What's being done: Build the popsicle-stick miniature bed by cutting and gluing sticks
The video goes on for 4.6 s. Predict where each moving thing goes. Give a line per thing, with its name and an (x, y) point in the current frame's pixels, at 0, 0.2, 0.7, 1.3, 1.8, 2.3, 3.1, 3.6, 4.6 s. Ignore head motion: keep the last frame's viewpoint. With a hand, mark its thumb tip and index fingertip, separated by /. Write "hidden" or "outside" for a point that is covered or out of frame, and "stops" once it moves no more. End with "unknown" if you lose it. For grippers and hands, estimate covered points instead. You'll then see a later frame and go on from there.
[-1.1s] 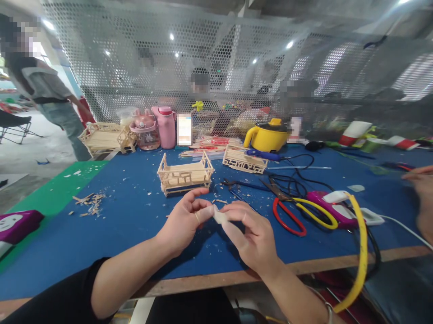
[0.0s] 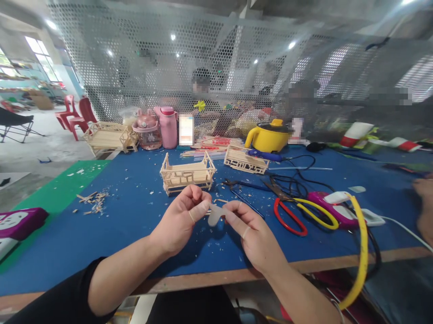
translucent rubber finger cot: (215, 215) (234, 230) (224, 221) (221, 234) (219, 243) (217, 239) (223, 235) (230, 217) hidden
left hand: (213, 201)/(198, 201) (224, 226)/(213, 222) (216, 207)/(214, 198) (225, 215)/(226, 204) (230, 224)/(227, 194) (221, 210)/(220, 198) (225, 216)/(223, 193) (215, 205)/(225, 193) (222, 246)/(217, 209)
right hand: (225, 211)/(224, 214) (240, 209)/(241, 215) (221, 216)/(223, 217) (232, 216)/(232, 225) (230, 217)/(231, 224) (225, 226)/(216, 229) (230, 223)/(229, 231) (220, 224)/(230, 231) (216, 220)/(210, 230)

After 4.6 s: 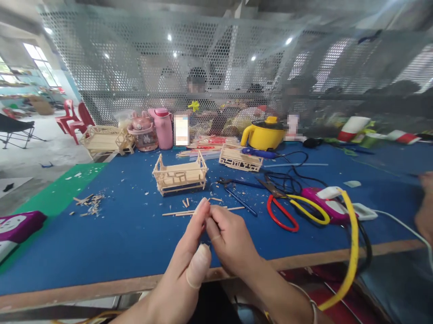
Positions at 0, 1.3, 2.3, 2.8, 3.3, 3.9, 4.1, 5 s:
blue hot glue gun: (260, 154) (260, 154) (252, 156) (248, 157) (252, 179) (249, 150) (241, 151) (247, 156)
left hand: (206, 241)/(206, 206) (200, 179)/(210, 148) (177, 178)/(184, 175) (179, 187)/(187, 170) (190, 205)/(192, 207) (199, 208)/(202, 210) (197, 210)/(201, 212) (189, 204)/(192, 207)
right hand: (205, 217)/(198, 227) (221, 176)/(220, 171) unknown

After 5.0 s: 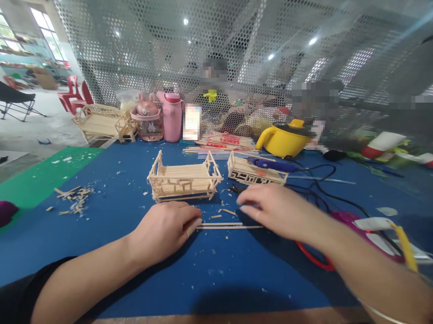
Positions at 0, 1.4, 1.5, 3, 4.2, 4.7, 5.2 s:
short wooden stick piece: hidden (191, 211) (191, 211) (209, 182) (213, 180) stops
left hand: (198, 220)/(200, 222) (186, 211)/(183, 216) (185, 214)/(183, 217) (212, 185)/(228, 148) (209, 183)/(223, 148) (206, 181)/(224, 150) (208, 182)/(229, 152)
right hand: (247, 201)/(244, 204) (198, 215)/(195, 217) (202, 217)/(199, 220) (218, 186)/(213, 186) (232, 188)/(225, 178) (220, 191)/(217, 182) (219, 191)/(216, 183)

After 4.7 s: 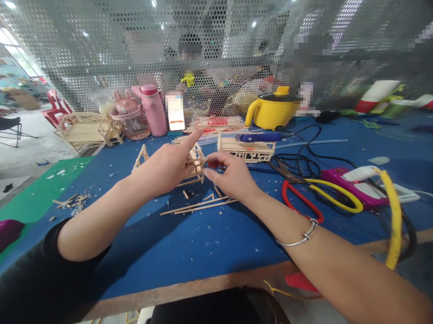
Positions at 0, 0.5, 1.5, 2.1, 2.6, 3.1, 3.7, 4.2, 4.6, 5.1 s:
short wooden stick piece: (196, 163) (198, 163) (194, 164) (195, 163) (197, 162) (197, 163) (196, 163) (200, 174) (203, 186) hidden
left hand: (189, 164)/(201, 130) (192, 164)/(206, 130) (192, 168)/(205, 133) (195, 168)/(205, 131) (189, 165)/(200, 129) (189, 165)/(200, 129) (191, 166)/(199, 129) (175, 157)/(181, 119) (207, 190)/(209, 180) (219, 208)/(216, 210)
right hand: (207, 171)/(203, 163) (206, 171)/(202, 164) (202, 167)/(199, 167) (204, 166)/(199, 167) (216, 163)/(207, 155) (222, 160)/(214, 150) (208, 168)/(204, 166) (205, 167)/(199, 166) (211, 181)/(206, 180) (302, 195)/(306, 175)

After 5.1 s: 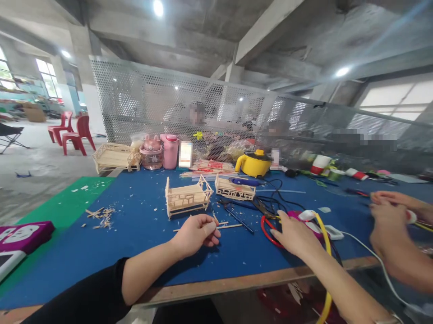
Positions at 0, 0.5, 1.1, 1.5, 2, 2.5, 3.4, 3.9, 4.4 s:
red and yellow handled scissors: (274, 222) (283, 230) (248, 254) (240, 252) (236, 251) (240, 250) (240, 253) (281, 243) (275, 233)
left hand: (222, 222)/(218, 226) (220, 224)/(211, 226) (224, 230)/(221, 236) (220, 226)/(229, 238) (216, 231)/(222, 245) (218, 224)/(220, 236) (219, 230)/(219, 242) (223, 237)/(220, 247) (215, 228)/(213, 240)
right hand: (271, 225)/(273, 212) (296, 239)/(283, 220) (239, 270)/(238, 241) (229, 261)/(231, 236) (227, 253)/(226, 235) (238, 248)/(234, 249) (237, 247)/(239, 253) (269, 239)/(290, 250) (262, 215)/(271, 215)

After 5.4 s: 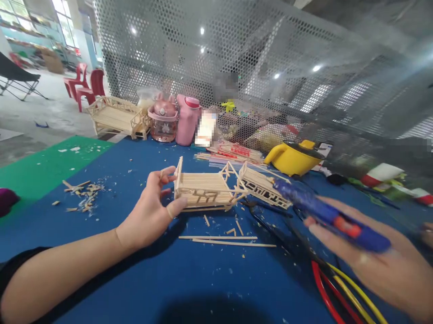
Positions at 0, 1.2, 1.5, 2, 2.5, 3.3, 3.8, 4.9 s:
miniature wooden stick bed: (207, 189) (209, 198) (209, 199) (209, 198) (210, 199) (220, 198) (242, 206) (221, 201)
blue hot glue gun: (328, 216) (294, 238) (296, 240) (298, 239) (300, 237) (285, 179) (295, 184) (295, 184)
short wooden stick piece: hidden hidden hidden hidden hidden (181, 250) (227, 274) hidden
left hand: (185, 192)/(172, 181) (193, 232)/(187, 224) (192, 232)/(187, 226) (191, 232)/(186, 226) (192, 233)/(187, 225) (192, 243)/(189, 248) (208, 262)/(230, 264) (236, 235)/(232, 234)
right hand: (308, 224)/(306, 200) (287, 248)/(284, 219) (292, 250)/(288, 220) (289, 246)/(283, 219) (289, 244)/(283, 218) (292, 187)/(284, 174) (306, 186)/(297, 166) (269, 222)/(267, 208)

